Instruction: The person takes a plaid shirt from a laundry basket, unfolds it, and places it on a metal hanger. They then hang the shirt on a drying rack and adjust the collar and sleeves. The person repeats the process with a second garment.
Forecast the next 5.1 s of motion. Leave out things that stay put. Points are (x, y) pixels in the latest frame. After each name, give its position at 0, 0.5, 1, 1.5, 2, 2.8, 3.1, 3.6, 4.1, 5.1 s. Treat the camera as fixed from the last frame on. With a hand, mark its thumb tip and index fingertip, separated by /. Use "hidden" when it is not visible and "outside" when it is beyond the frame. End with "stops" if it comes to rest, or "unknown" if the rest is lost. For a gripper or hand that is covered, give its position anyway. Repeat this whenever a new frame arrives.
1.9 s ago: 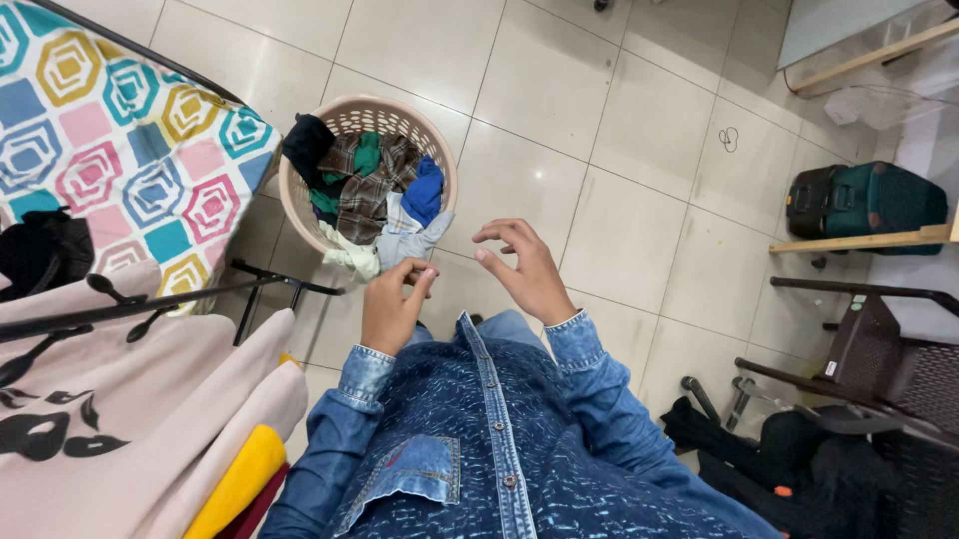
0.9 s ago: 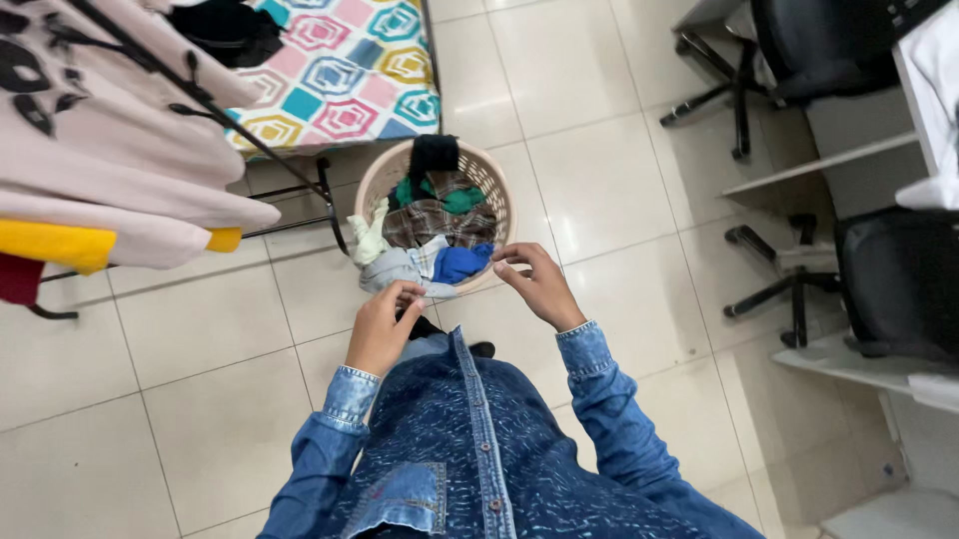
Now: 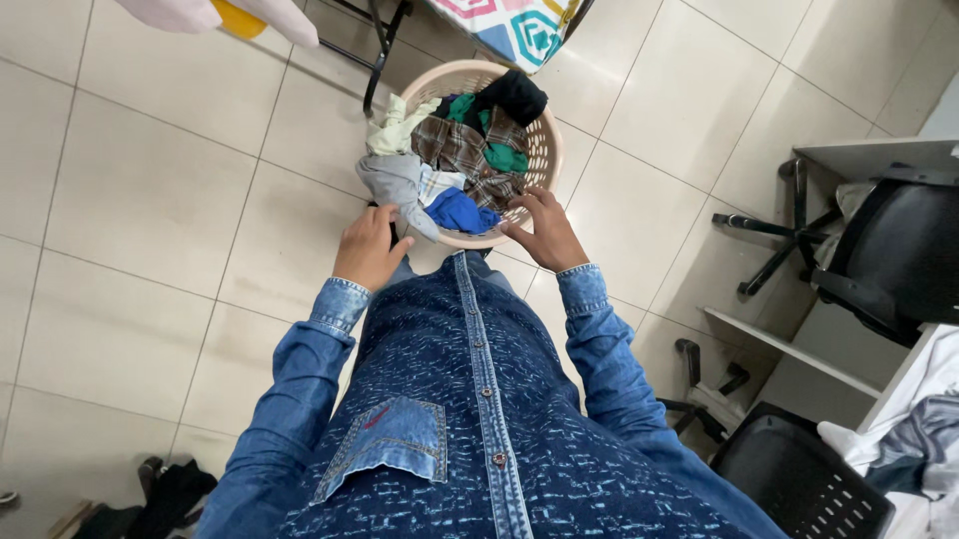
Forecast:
brown plaid shirt: (468, 156) (468, 156) (468, 156) (481, 155) (508, 175) (552, 86) (532, 108) (500, 143) (373, 132) (484, 143)
light blue and white checked shirt: (439, 184) (439, 184) (439, 184) (439, 184) (493, 173) (647, 140) (598, 152) (527, 168) (533, 108) hidden
left hand: (412, 240)/(397, 206) (470, 214)/(460, 184) (496, 215)/(490, 196) (501, 226)/(493, 219) (534, 237)/(519, 191) (528, 107)/(545, 92) (526, 105)/(526, 89) (497, 135)/(485, 134) (328, 103)/(318, 68) (483, 135)/(446, 57)
right hand: (503, 228)/(513, 204) (526, 195)/(533, 180) (512, 201)/(521, 166) (525, 207)/(523, 206) (538, 216)/(548, 217) (617, 169)/(643, 105) (581, 155)/(574, 141) (530, 176)/(531, 166) (597, 146)/(589, 130) (513, 134)/(497, 121)

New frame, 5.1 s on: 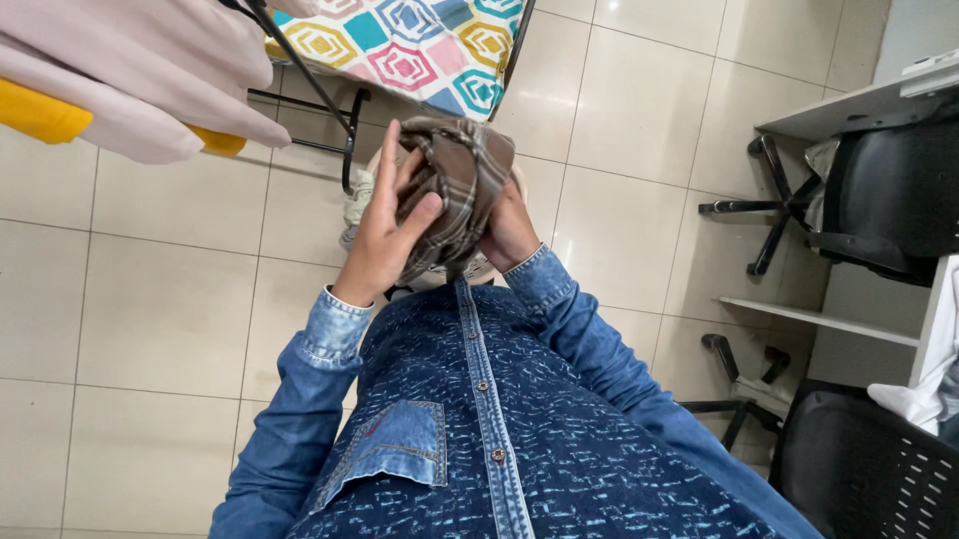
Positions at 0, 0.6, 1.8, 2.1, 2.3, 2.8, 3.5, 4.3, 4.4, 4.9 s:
brown plaid shirt: (453, 187) (517, 159) (411, 169) (441, 199) (455, 200) (539, 149) (490, 165) (426, 257) (413, 274) (341, 303)
left hand: (443, 198)/(392, 119) (382, 205)/(383, 181) (412, 162)/(404, 133) (392, 154)/(380, 140) (376, 148)/(373, 121) (503, 241)/(492, 200) (458, 212)/(496, 167) (369, 217)/(386, 224) (366, 232)/(383, 236) (286, 329)/(319, 297)
right hand: (481, 176)/(462, 165) (627, 138)/(585, 120) (431, 248)/(445, 182) (508, 182)/(503, 181) (527, 145)/(516, 154) (644, 56)/(590, 48) (541, 131)/(541, 109) (477, 230)/(472, 221) (457, 275)/(438, 235) (408, 286)/(392, 271)

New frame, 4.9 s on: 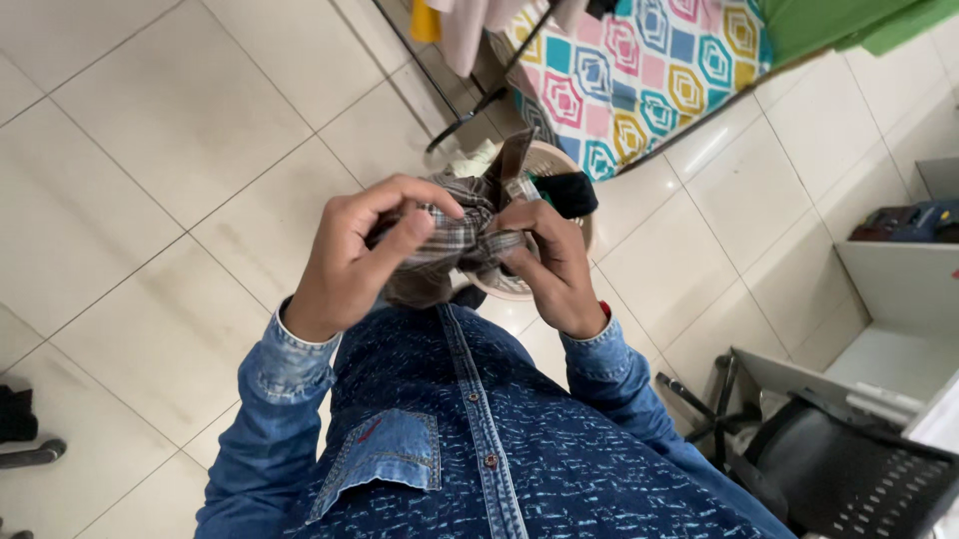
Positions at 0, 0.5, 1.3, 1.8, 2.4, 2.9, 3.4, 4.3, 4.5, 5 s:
brown plaid shirt: (457, 232) (343, 246) (378, 162) (307, 102) outside (224, 30) (284, 50) (318, 55) outside outside
left hand: (435, 218)/(449, 216) (356, 290)/(337, 264) (381, 177)/(387, 181) (302, 146)/(320, 145) (200, 46)/(179, 23) (209, 50)/(223, 44) (269, 97)/(224, 65) (270, 25)/(288, 15) outside outside
right hand: (502, 250)/(498, 231) (385, 258)/(378, 239) (415, 167)/(399, 160) (334, 138)/(316, 127) (237, 60)/(234, 49) (257, 71)/(249, 54) (293, 95)/(302, 84) (421, 88)/(405, 63) (317, 95)/(323, 8) (304, 8)/outside

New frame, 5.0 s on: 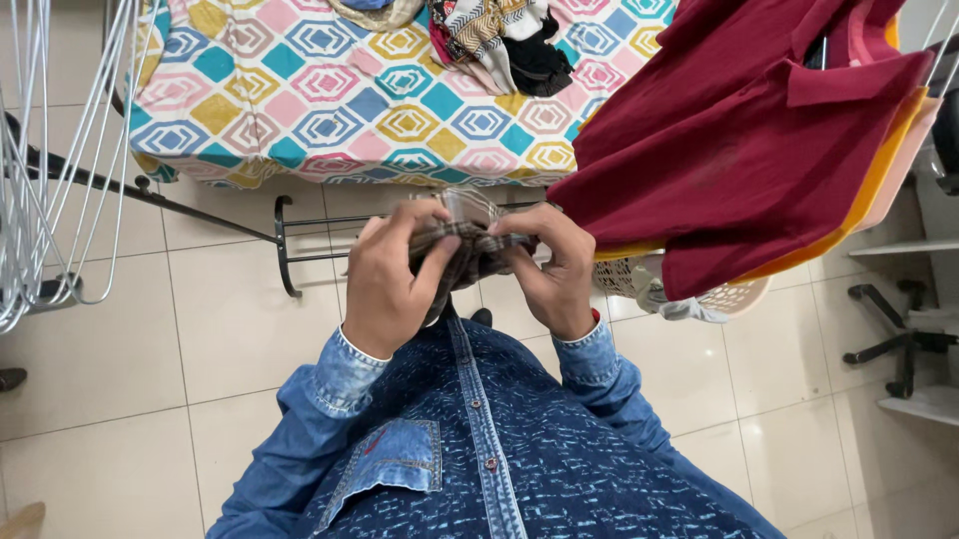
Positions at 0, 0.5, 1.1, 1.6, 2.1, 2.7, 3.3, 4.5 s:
brown plaid shirt: (468, 240) (451, 248) (430, 251) (421, 247) (465, 261) (484, 255) (476, 254) (409, 275)
left hand: (452, 236)/(442, 216) (450, 247)/(462, 241) (453, 272)/(446, 270) (460, 277)/(440, 279) (515, 312)/(500, 296) (514, 315)/(496, 283) (523, 309)/(495, 284) (447, 283)/(434, 271)
right hand: (506, 243)/(499, 226) (486, 256)/(481, 244) (475, 256)/(476, 241) (475, 252)/(462, 249) (509, 284)/(511, 290) (513, 288)/(510, 292) (508, 277)/(506, 290) (459, 269)/(453, 275)

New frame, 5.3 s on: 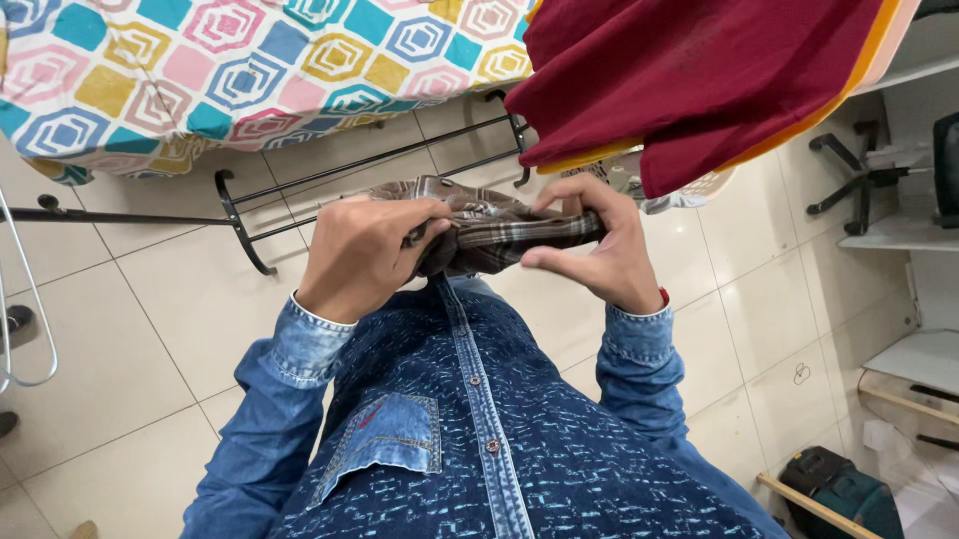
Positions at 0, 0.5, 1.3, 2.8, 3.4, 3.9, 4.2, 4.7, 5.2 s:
brown plaid shirt: (479, 228) (429, 231) (400, 221) (396, 215) (404, 226) (418, 234) (428, 189) (423, 226) (388, 231)
left hand: (447, 225)/(443, 214) (443, 184)/(442, 205) (394, 229)/(402, 215) (426, 234)/(431, 230) (431, 238)/(435, 242) (345, 199)/(363, 216) (411, 230)/(391, 210) (418, 216)/(416, 198) (383, 205)/(398, 216)
right hand: (520, 254)/(541, 204) (461, 237)/(458, 208) (421, 229)/(411, 214) (462, 263)/(457, 225) (450, 225)/(461, 226) (478, 199)/(488, 188) (517, 156)/(488, 168) (464, 222)/(444, 162) (420, 221)/(417, 212)

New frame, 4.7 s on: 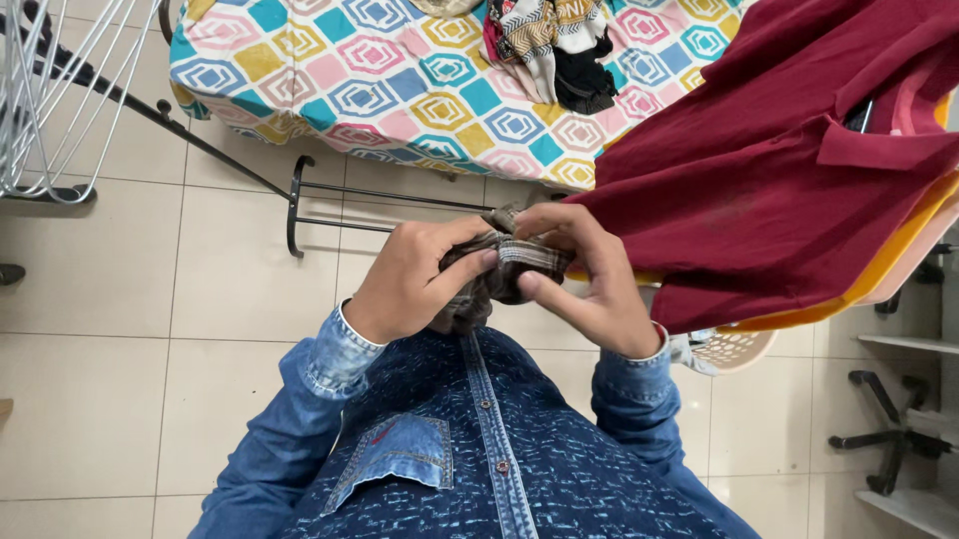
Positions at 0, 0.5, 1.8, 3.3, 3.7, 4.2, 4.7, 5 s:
brown plaid shirt: (494, 266) (464, 261) (510, 269) (555, 300) (542, 254) (570, 181) (524, 138) (503, 161)
left hand: (494, 257)/(496, 242) (470, 238)/(475, 251) (528, 261)/(533, 267) (472, 217)/(470, 208) (534, 251)/(527, 227) (416, 133)/(414, 123) (388, 66)/(377, 31) (378, 94)/(381, 90)
right hand: (530, 275)/(532, 220) (492, 261)/(497, 253) (544, 263)/(543, 259) (766, 387)/(729, 386) (566, 264)/(551, 225) (721, 148)/(725, 151) (693, 108)/(692, 94) (668, 119)/(671, 109)

